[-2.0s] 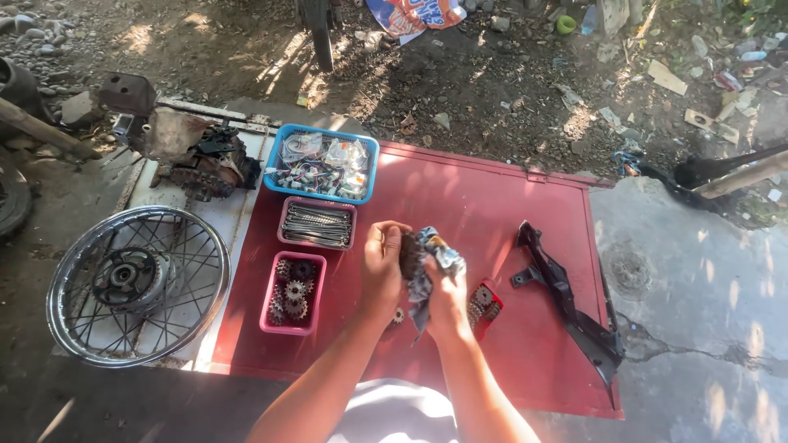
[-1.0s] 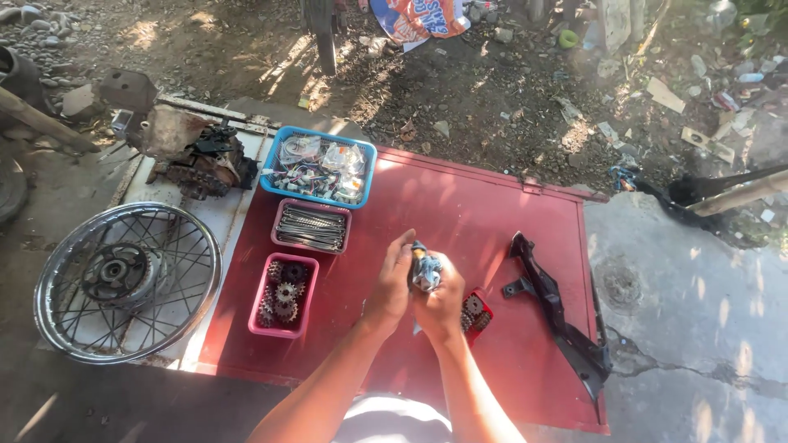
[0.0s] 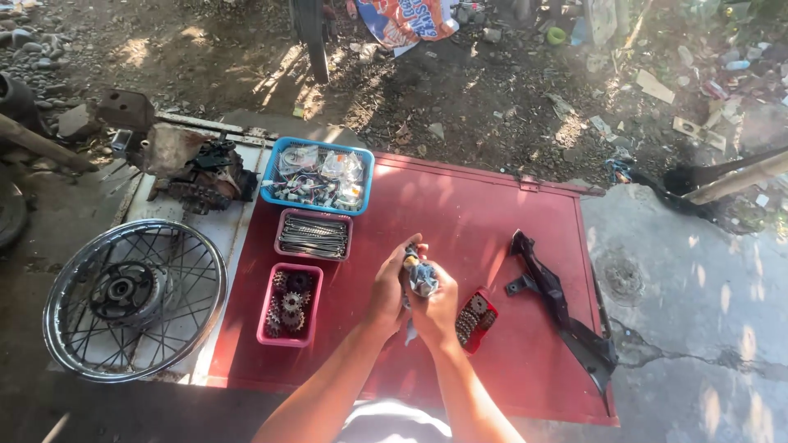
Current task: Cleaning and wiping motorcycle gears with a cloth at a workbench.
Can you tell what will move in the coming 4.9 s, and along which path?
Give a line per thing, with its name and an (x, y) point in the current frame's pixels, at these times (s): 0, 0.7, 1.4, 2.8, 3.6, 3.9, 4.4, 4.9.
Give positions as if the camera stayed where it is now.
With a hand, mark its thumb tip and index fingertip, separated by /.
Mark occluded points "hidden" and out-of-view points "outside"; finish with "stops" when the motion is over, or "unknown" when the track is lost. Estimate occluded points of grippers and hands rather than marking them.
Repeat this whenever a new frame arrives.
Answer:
blue-grey cloth rag: (420, 277) (430, 263) (419, 276) (434, 306) (453, 334) (462, 343) (451, 351) (435, 357)
small dark metal sprocket: (405, 266) (408, 259) (401, 260) (381, 282) (456, 285) (469, 298) (462, 317) (449, 327)
left hand: (404, 249)/(420, 237) (400, 245)/(422, 239) (393, 247)/(418, 238) (374, 269)/(397, 264) (445, 307)/(447, 297) (451, 317)/(453, 313) (446, 330)/(446, 327) (431, 338)/(432, 335)
right hand: (398, 274)/(401, 270) (419, 266)/(419, 255) (409, 278)/(411, 263) (431, 309)/(444, 280) (453, 316)/(457, 316) (462, 326)/(465, 323) (456, 337)/(456, 337) (439, 342)/(440, 346)

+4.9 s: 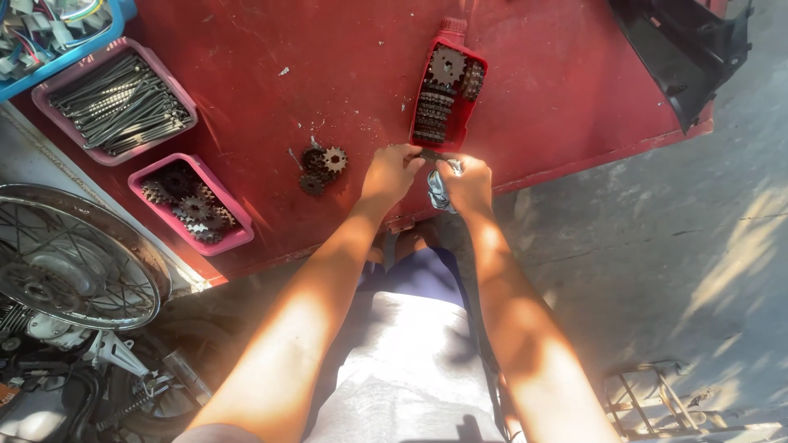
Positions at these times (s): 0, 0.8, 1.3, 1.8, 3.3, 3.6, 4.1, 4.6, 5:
blue-grey cloth rag: (440, 188) (426, 188) (426, 187) (421, 193) (349, 240) (331, 257) (203, 390) hidden hidden
small dark metal sprocket: (431, 155) (422, 151) (419, 146) (413, 152) (423, 171) (423, 171) hidden hidden hidden
small dark metal sprocket: (311, 183) (311, 183) (311, 183) (311, 183) (336, 205) (316, 220) (99, 319) hidden hidden
left hand: (419, 163)/(420, 152) (416, 160)/(412, 151) (406, 157)/(403, 159) (400, 164)/(394, 169) (331, 200)/(343, 194) (302, 214)/(322, 215) (52, 343)/(123, 354) unknown
right hand: (435, 163)/(442, 162) (429, 162)/(432, 159) (421, 158)/(433, 168) (419, 163)/(431, 179) (328, 214)/(324, 200) (301, 229)/(305, 220) (130, 327)/(110, 310) unknown

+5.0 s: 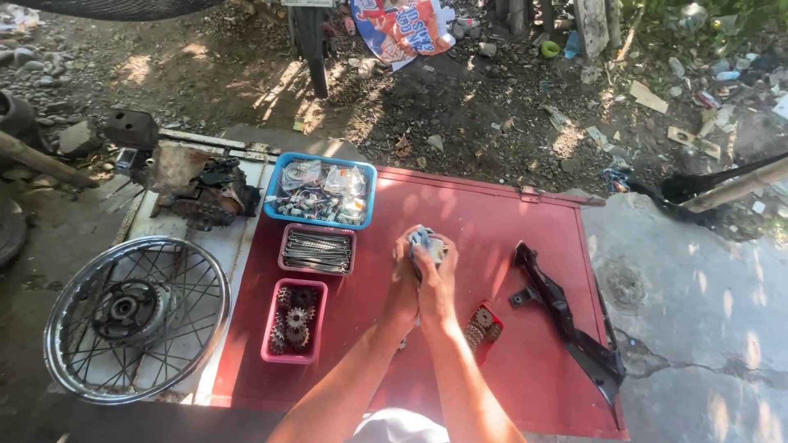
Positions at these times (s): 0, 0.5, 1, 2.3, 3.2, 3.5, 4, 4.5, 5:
blue-grey cloth rag: (425, 247) (406, 252) (408, 266) (457, 261) (459, 249) (457, 260) (438, 278) (457, 264) (446, 274)
small dark metal sprocket: hidden hidden hidden hidden hidden hidden (425, 254) (440, 258) (443, 250)
left hand: (408, 245)/(418, 231) (384, 231)/(407, 240) (391, 238)/(413, 238) (442, 239)/(440, 236) (436, 247)/(443, 223) (427, 247)/(438, 228) (413, 248)/(427, 233) (417, 253)/(434, 240) (403, 237)/(447, 227)
right hand: (450, 251)/(459, 246) (414, 255)/(420, 249) (398, 260)/(401, 251) (442, 261)/(440, 249) (433, 260)/(431, 256) (429, 264)/(429, 260) (414, 276)/(415, 276) (440, 262)/(442, 259) (427, 264)/(431, 264)

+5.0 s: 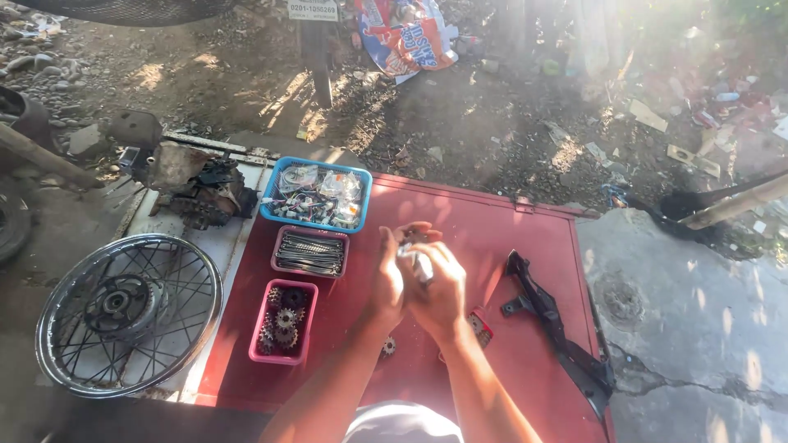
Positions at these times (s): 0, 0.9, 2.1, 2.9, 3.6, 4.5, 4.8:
small dark metal sprocket: (412, 241) hidden (396, 245) hidden hidden (406, 257) (413, 265)
left hand: (380, 230)/(424, 223) (407, 237)/(432, 237) (386, 224)/(419, 227) (390, 233)/(421, 230) (391, 233)/(419, 226) (394, 240)/(416, 237) (401, 243)/(424, 253)
right hand: (400, 255)/(403, 256) (415, 254)/(417, 259) (397, 289)/(395, 256) (408, 270)/(412, 267) (410, 281)/(402, 276) (413, 269)/(410, 268) (420, 267)/(418, 268)

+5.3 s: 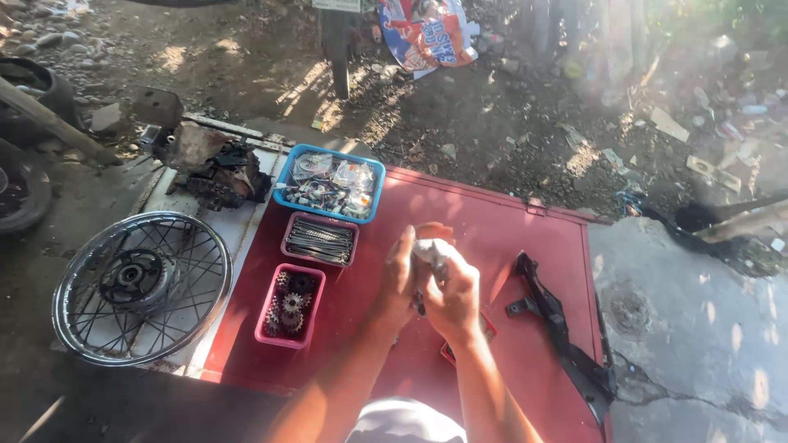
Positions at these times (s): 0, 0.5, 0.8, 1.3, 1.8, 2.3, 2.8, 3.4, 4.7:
blue-grey cloth rag: (428, 258) (436, 242) (420, 253) (439, 238) (411, 255) (434, 236) (412, 260) (402, 270) (420, 273)
small dark metal sprocket: hidden hidden hidden hidden (410, 235) (417, 235) (402, 242) (391, 243) (403, 250)
left hand: (412, 228)/(444, 228) (421, 224)/(434, 227) (403, 221)/(428, 221) (426, 234)/(436, 222) (395, 210)/(428, 203) (408, 222)/(433, 218) (392, 218)/(420, 212) (378, 215)/(409, 210) (413, 234)/(432, 233)
right hand: (423, 265)/(419, 262) (429, 246)/(430, 240) (412, 256)/(411, 255) (433, 243)/(436, 239) (398, 269)/(405, 252) (427, 240)/(426, 233) (406, 274)/(406, 259) (391, 276)/(393, 274) (413, 269)/(415, 259)

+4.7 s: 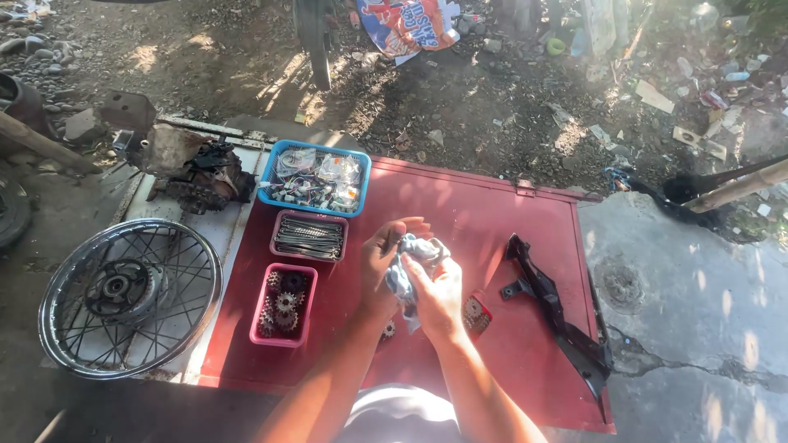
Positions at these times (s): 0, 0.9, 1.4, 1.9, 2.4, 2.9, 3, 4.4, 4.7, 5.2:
blue-grey cloth rag: (411, 263) (415, 249) (391, 269) (365, 274) (348, 258) (349, 263) (358, 259) (423, 264) (433, 260) (449, 247)
small dark metal sprocket: (393, 241) (383, 248) (379, 252) (354, 256) (327, 259) (346, 247) hidden hidden hidden hidden
left hand: (402, 224)/(421, 222) (391, 219)/(424, 222) (355, 221)/(391, 233) (331, 219)/(363, 236) (299, 224)/(352, 226) (325, 217)/(360, 214) (336, 220)/(369, 219) (429, 231)/(448, 227) (418, 220)/(450, 218) (429, 226)/(456, 225)
right hand: (403, 259)/(405, 250) (405, 249)/(405, 259) (375, 279)/(380, 283) (346, 281)/(346, 283) (337, 257)/(341, 257) (334, 273)/(336, 271) (343, 265)/(347, 263) (417, 260)/(419, 255) (427, 269)/(430, 245) (441, 246)/(453, 234)

